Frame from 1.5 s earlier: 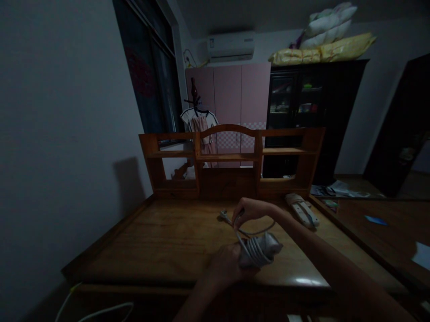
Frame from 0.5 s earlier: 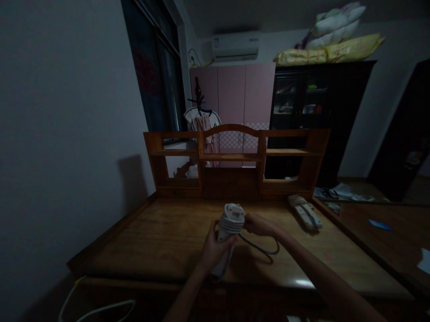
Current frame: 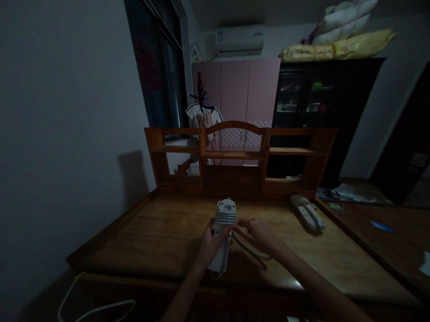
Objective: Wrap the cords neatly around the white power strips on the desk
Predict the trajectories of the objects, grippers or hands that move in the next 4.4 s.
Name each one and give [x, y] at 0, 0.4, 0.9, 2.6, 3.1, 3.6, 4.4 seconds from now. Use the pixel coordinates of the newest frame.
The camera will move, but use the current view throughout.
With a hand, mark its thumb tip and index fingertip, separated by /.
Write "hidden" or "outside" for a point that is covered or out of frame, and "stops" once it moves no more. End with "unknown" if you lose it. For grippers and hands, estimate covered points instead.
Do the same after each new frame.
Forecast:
white power strip with cord: [222, 236] [227, 237] [226, 237] [214, 231] [230, 245] [248, 261] [224, 235]
left hand: [229, 227]/[224, 221] [234, 231]/[228, 223] [233, 232]/[226, 224] [221, 225]/[212, 221] [237, 263]/[235, 240] [242, 279]/[244, 255] [234, 229]/[227, 224]
right hand: [237, 227]/[241, 231] [240, 227]/[243, 231] [238, 229]/[243, 235] [248, 225]/[245, 224] [246, 245]/[244, 246] [243, 236]/[237, 234] [237, 225]/[240, 230]

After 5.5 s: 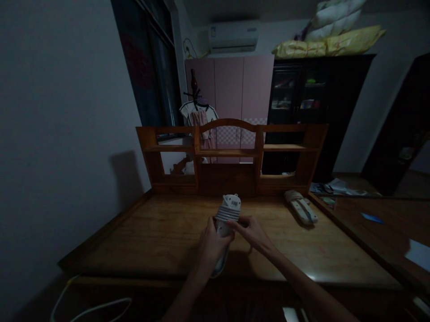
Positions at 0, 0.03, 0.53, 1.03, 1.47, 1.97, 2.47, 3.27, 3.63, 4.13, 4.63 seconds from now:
white power strip with cord: [225, 232] [225, 232] [227, 239] [209, 232] [221, 241] [260, 298] [232, 242] [239, 198] [241, 200] [240, 201] [244, 199]
left hand: [232, 230]/[221, 222] [232, 230]/[222, 222] [236, 233]/[226, 227] [217, 223]/[212, 222] [231, 239]/[226, 234] outside/[262, 292] [244, 243]/[236, 231] [244, 202]/[239, 196] [245, 209]/[241, 200] [241, 208]/[237, 198] unknown
right hand: [231, 222]/[232, 228] [231, 222]/[233, 229] [231, 226]/[242, 236] [237, 223]/[239, 230] [239, 238]/[237, 241] [253, 281]/[249, 269] [239, 228]/[241, 233] [246, 197]/[242, 200] [248, 196]/[245, 199] unknown

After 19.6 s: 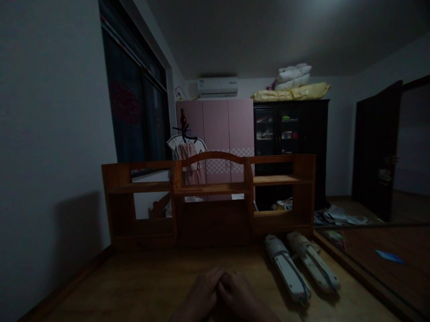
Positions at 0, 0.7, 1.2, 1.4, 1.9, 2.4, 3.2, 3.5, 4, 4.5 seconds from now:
left hand: [218, 288]/[227, 282] [217, 289]/[229, 281] [217, 290]/[229, 282] [218, 289]/[229, 281] [218, 290]/[229, 280] [218, 289]/[229, 283] [218, 289]/[229, 283] [218, 289]/[230, 276] [223, 285]/[230, 270] [223, 285]/[230, 271]
right hand: [222, 283]/[220, 290] [222, 283]/[220, 289] [222, 284]/[220, 290] [222, 284]/[219, 289] [222, 284]/[220, 289] [222, 284]/[220, 289] [222, 283]/[220, 287] [225, 284]/[225, 290] [273, 253]/[270, 232] [271, 256]/[274, 239]

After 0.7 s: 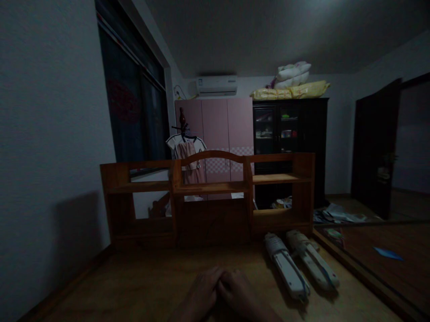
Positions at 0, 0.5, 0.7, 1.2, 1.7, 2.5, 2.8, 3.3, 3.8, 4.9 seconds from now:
white power strip with cord: [286, 266] [286, 266] [286, 266] [286, 266] [286, 266] [286, 266] [286, 266] [286, 266] [283, 264] [231, 275]
left hand: [217, 288]/[228, 279] [217, 289]/[228, 280] [218, 287]/[229, 280] [217, 288]/[229, 279] [218, 287]/[228, 281] [218, 287]/[228, 281] [218, 287]/[230, 274] [223, 283]/[230, 268] [223, 283]/[229, 269] [222, 266]/[219, 265]
right hand: [221, 282]/[219, 287] [222, 282]/[220, 288] [222, 282]/[219, 287] [221, 282]/[219, 287] [222, 282]/[220, 287] [222, 282]/[219, 286] [225, 282]/[224, 288] [272, 251]/[270, 231] [270, 254]/[274, 237] [221, 282]/[224, 248]

